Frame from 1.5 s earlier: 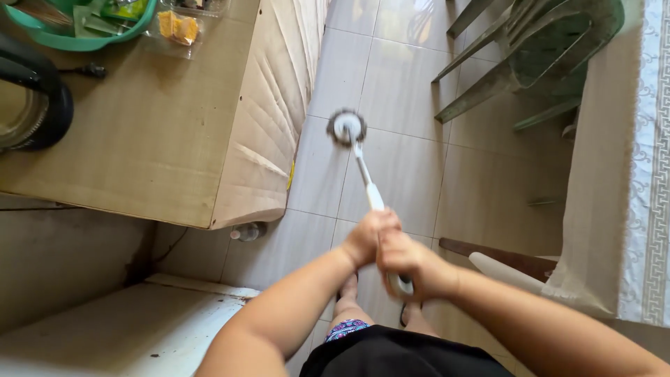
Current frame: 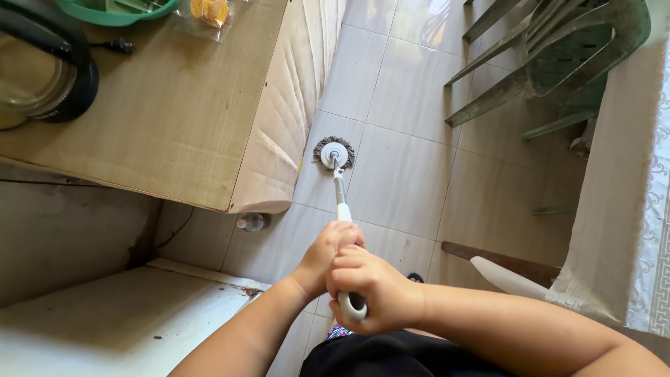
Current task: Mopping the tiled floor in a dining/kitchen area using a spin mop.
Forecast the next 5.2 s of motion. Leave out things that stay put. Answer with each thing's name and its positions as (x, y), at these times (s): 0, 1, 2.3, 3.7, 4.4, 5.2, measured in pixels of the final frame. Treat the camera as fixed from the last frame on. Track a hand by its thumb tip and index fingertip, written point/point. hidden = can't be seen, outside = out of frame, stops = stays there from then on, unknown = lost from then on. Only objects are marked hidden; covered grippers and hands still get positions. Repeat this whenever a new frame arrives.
spin mop with white handle: (340, 197) (350, 142) (350, 194) (365, 125) (418, 81) (409, 127)
left hand: (360, 251)/(358, 249) (356, 162)/(361, 170) (380, 252)/(381, 249) (382, 153)/(388, 166) (451, 102)/(444, 97) (433, 169)/(432, 171)
right hand: (337, 302)/(339, 294) (337, 209)/(340, 205) (364, 305)/(368, 296) (370, 204)/(374, 194) (448, 121)/(459, 112) (442, 215)/(446, 211)

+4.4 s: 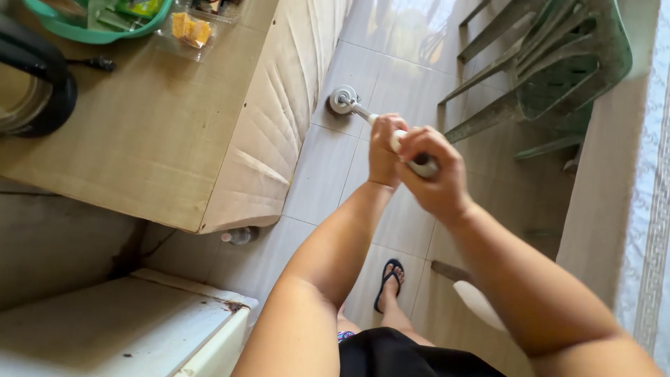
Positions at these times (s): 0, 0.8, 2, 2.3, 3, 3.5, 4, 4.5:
spin mop with white handle: (373, 119) (370, 162) (364, 175) (364, 173) (372, 204) (367, 123) (373, 212) (398, 134)
left hand: (412, 136)/(404, 131) (399, 200)/(398, 202) (387, 212)/(386, 212) (383, 201)/(387, 212) (403, 230)/(404, 229) (374, 145)/(379, 150) (388, 275)/(387, 280) (398, 152)/(403, 158)
right hand: (400, 164)/(409, 157) (403, 254)/(406, 252) (393, 270)/(391, 268) (391, 267)/(389, 265) (389, 293)/(402, 287) (357, 189)/(365, 188) (359, 341)/(372, 335) (383, 195)/(390, 194)

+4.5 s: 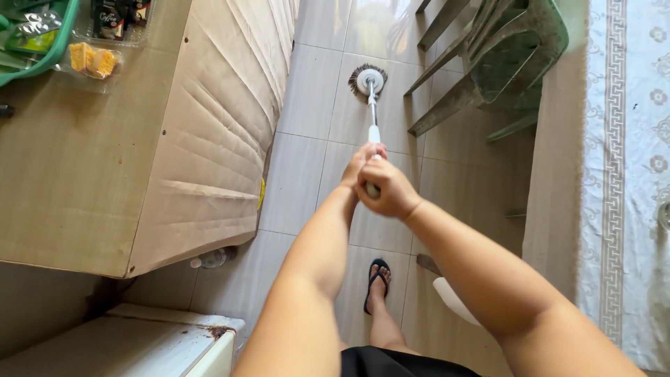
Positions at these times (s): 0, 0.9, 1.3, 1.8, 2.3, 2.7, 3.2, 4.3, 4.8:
spin mop with white handle: (374, 126) (326, 152) (300, 241) (301, 172) (306, 244) (330, 372) (335, 346) (261, 352) outside
left hand: (377, 146)/(381, 151) (340, 181)/(343, 186) (328, 302)/(321, 298) (315, 195)/(324, 206) (318, 253)/(325, 253) outside (347, 332)/(349, 323) (291, 355)/(287, 351) outside
right hand: (358, 187)/(365, 185) (319, 229)/(325, 227) outside (302, 257)/(305, 254) (303, 335)/(305, 336) outside outside outside outside

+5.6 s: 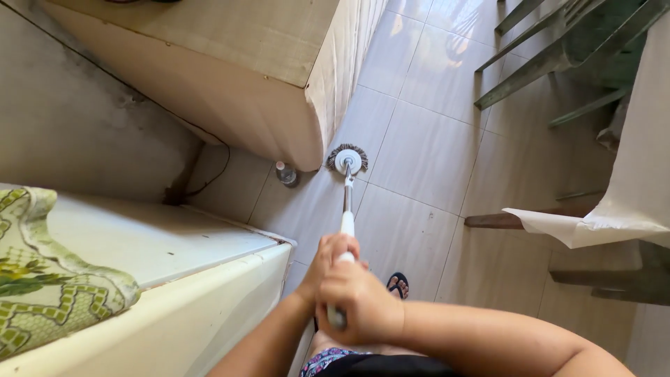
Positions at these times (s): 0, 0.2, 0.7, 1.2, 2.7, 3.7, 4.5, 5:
spin mop with white handle: (348, 207) (365, 149) (408, 197) (452, 144) (459, 123) (504, 92) (520, 65) (505, 58)
left hand: (360, 266)/(355, 255) (366, 180)/(369, 174) (418, 234)/(426, 251) (446, 161)/(453, 169) (456, 166)/(453, 176) (490, 123)/(485, 131) (497, 104)/(497, 114) (486, 102)/(483, 110)
right hand: (323, 313)/(328, 310) (345, 210)/(352, 206) (425, 308)/(429, 304) (458, 195)/(466, 195) (436, 192)/(444, 184) (461, 123)/(469, 120) (478, 97)/(487, 92) (471, 101)/(481, 87)

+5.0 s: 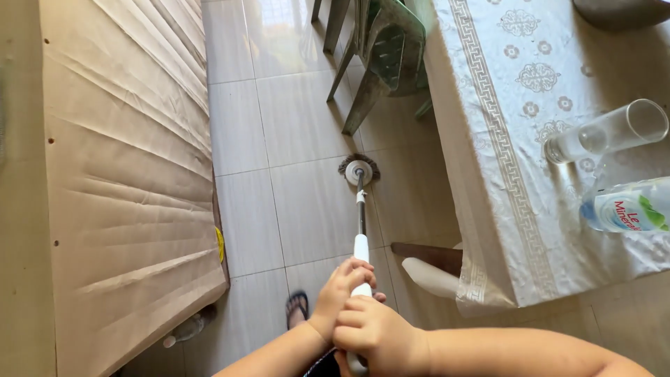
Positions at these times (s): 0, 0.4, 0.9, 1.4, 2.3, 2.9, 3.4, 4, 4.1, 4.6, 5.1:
spin mop with white handle: (361, 228) (383, 149) (368, 178) (414, 113) (414, 112) (418, 146) (366, 156) (416, 130) (396, 140) (415, 130) (421, 121)
left hand: (366, 271)/(367, 277) (388, 177)/(388, 182) (366, 242)/(370, 235) (413, 151)/(418, 153) (415, 145)/(419, 149) (411, 186)/(420, 185) (358, 219)/(362, 207) (412, 179)/(417, 174) (389, 191)/(395, 186) (410, 175)/(415, 174) (416, 164)/(422, 161)
right hand: (344, 354)/(347, 346) (360, 215)/(365, 211) (321, 262)/(323, 255) (380, 155)/(385, 153) (377, 152)/(382, 150) (375, 183)/(376, 178) (314, 233)/(314, 224) (375, 174)/(376, 170) (346, 189)/(348, 183) (372, 174)/(375, 171) (381, 163)/(385, 160)

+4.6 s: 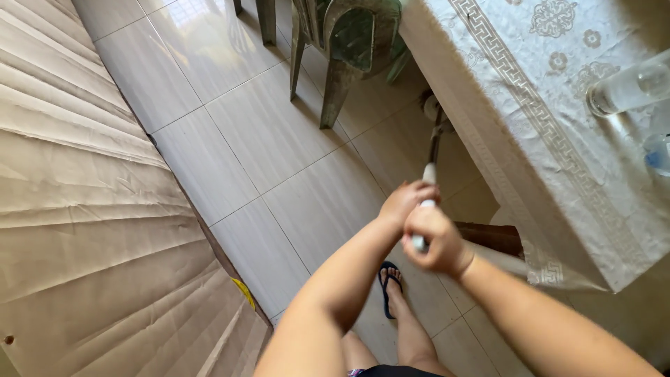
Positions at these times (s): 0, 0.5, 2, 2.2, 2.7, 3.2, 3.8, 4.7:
spin mop with white handle: (431, 162) (434, 148) (413, 176) (424, 173) (445, 215) (433, 234) (430, 243) (432, 238)
left hand: (430, 204)/(436, 201) (432, 188)/(438, 183) (415, 216)/(415, 214) (427, 194)/(427, 201) (451, 262)/(452, 259) (434, 282)/(435, 276) (429, 291)/(431, 287) (428, 265)/(425, 274)
right hand: (408, 239)/(411, 236) (411, 218)/(416, 216) (394, 261)/(400, 260) (415, 239)/(432, 228) (446, 346)/(442, 341) (432, 362)/(432, 360) (430, 372)/(426, 367) (424, 354)/(419, 347)

